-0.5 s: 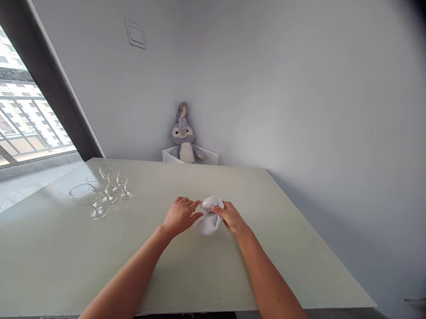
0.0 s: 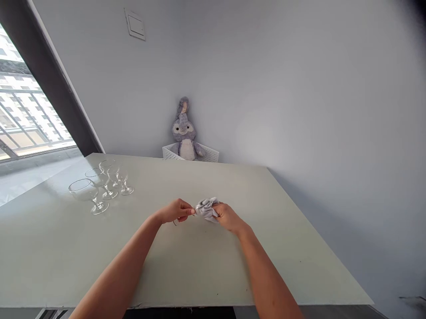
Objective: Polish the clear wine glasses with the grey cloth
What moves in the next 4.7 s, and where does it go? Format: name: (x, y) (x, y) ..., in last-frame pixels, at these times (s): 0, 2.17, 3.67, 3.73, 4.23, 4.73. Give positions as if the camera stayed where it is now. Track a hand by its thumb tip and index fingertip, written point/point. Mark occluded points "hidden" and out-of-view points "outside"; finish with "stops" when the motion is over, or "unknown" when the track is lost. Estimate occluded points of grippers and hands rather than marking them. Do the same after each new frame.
grey cloth: (208, 210) (204, 224) (192, 243) (191, 249) (186, 248) (186, 248)
clear wine glass: (196, 212) (200, 195) (179, 189) (179, 189) (203, 198) (231, 180)
left hand: (195, 212)/(190, 220) (204, 205)/(207, 197) (194, 195)/(193, 194) (193, 195)/(192, 194) (197, 210)/(200, 193) (200, 212)/(202, 196)
right hand: (210, 215)/(205, 219) (202, 210)/(204, 217) (195, 217)/(190, 219) (194, 219)/(191, 222) (195, 207)/(197, 196) (223, 183)/(225, 182)

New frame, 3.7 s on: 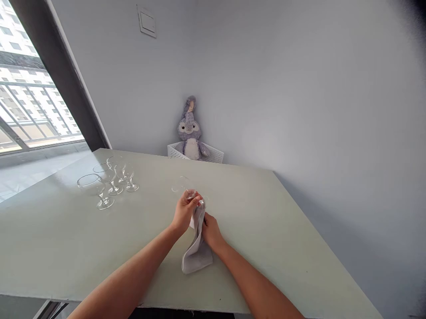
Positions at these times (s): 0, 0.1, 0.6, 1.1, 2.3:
clear wine glass: (186, 190) (186, 190) (209, 200) (237, 182) (245, 178)
left hand: (200, 196)/(198, 195) (198, 196)/(197, 195) (201, 210)/(205, 194) (204, 213)/(207, 196) (147, 182)/(127, 180)
right hand: (199, 218)/(194, 220) (198, 220)/(195, 222) (200, 208)/(202, 197) (228, 185)/(230, 184) (196, 215)/(197, 214)

